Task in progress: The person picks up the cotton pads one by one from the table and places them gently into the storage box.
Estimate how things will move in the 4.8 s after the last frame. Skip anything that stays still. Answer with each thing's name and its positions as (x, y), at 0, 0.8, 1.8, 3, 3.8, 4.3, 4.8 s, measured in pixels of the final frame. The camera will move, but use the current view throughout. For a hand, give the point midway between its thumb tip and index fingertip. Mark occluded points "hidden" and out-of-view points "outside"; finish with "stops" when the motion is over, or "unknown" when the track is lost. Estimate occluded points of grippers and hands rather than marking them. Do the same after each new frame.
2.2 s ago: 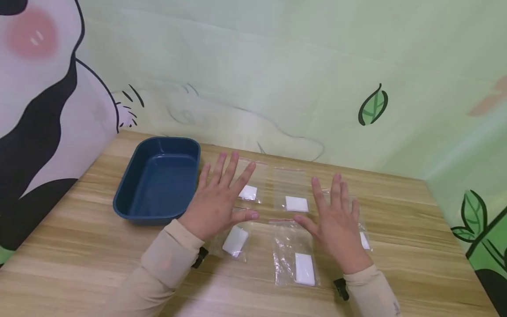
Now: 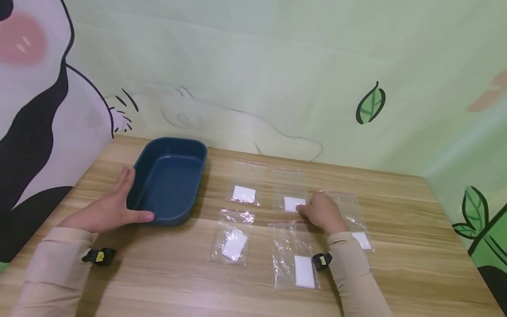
small clear bag with cotton pad: (291, 192) (295, 187) (296, 186) (293, 188) (289, 188) (288, 183) (276, 175)
right hand: (297, 207) (296, 195) (297, 192) (297, 189) (296, 181) (294, 180) (284, 172)

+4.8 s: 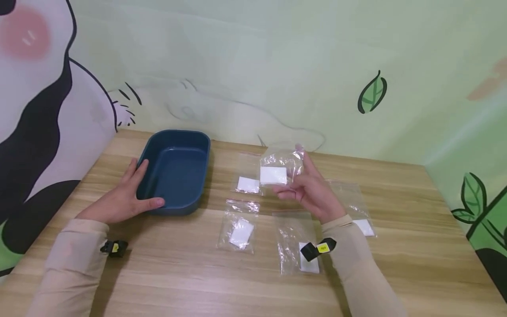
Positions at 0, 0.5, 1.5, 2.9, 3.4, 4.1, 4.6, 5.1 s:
small clear bag with cotton pad: (280, 166) (254, 158) (212, 158) (191, 167) (171, 164) (170, 169) (173, 173) (174, 173)
right hand: (288, 163) (265, 155) (225, 153) (205, 160) (185, 159) (182, 169) (186, 164) (185, 162)

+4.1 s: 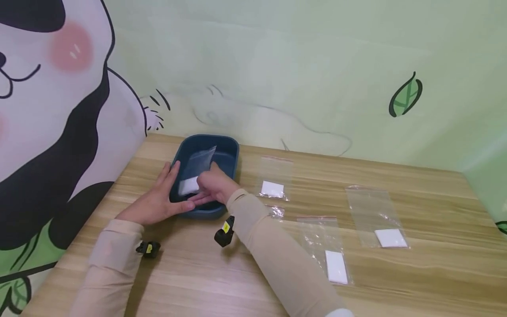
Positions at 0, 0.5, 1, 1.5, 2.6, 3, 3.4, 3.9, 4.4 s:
right hand: (207, 172) (211, 167) (210, 165) (205, 164) (240, 158) (255, 160) (273, 163) (293, 171) (336, 178)

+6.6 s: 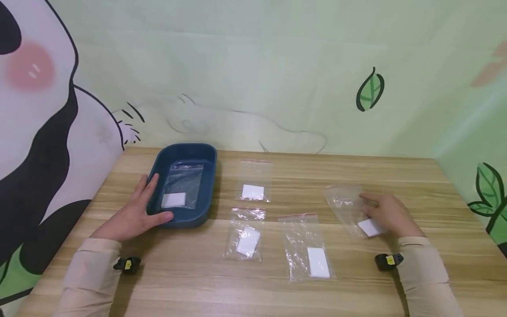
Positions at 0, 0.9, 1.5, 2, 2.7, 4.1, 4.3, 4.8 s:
large clear bag with cotton pad: (355, 210) (352, 199) (351, 197) (346, 190) (326, 181) (247, 170) (240, 168) (220, 167)
right hand: (350, 198) (352, 182) (352, 182) (350, 177) (334, 170) (258, 154) (252, 154) (234, 155)

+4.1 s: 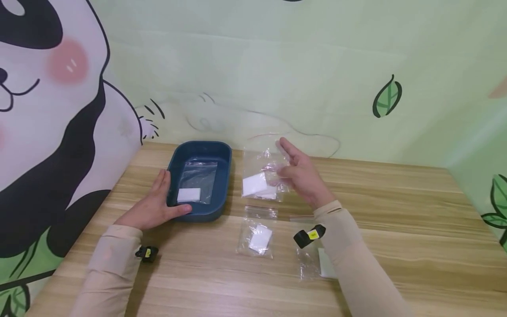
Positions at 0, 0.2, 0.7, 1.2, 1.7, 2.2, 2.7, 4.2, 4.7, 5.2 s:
large clear bag with cotton pad: (265, 168) (258, 166) (239, 165) (213, 167) (199, 173) (195, 180) (196, 183) stops
right hand: (274, 154) (268, 154) (250, 154) (225, 157) (209, 160) (202, 167) (207, 155) (286, 189) (312, 208) (308, 234)

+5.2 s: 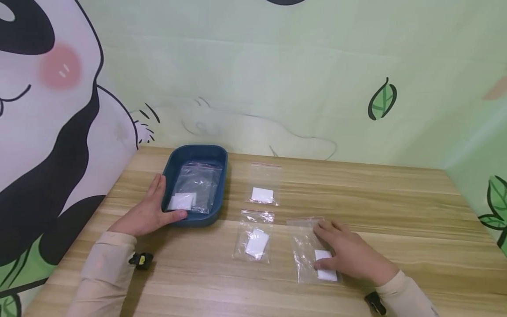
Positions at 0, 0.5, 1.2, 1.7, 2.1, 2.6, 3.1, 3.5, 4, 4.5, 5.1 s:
large crinkled clear bag with cotton pad: (313, 250) (313, 248) (312, 244) (314, 237) (311, 235) (314, 223) (304, 205) (279, 190) (256, 181) (242, 182) (231, 181)
right hand: (305, 238) (309, 237) (308, 243) (310, 235) (310, 225) (315, 210) (305, 196) (283, 183) (262, 173) (248, 170) (238, 170)

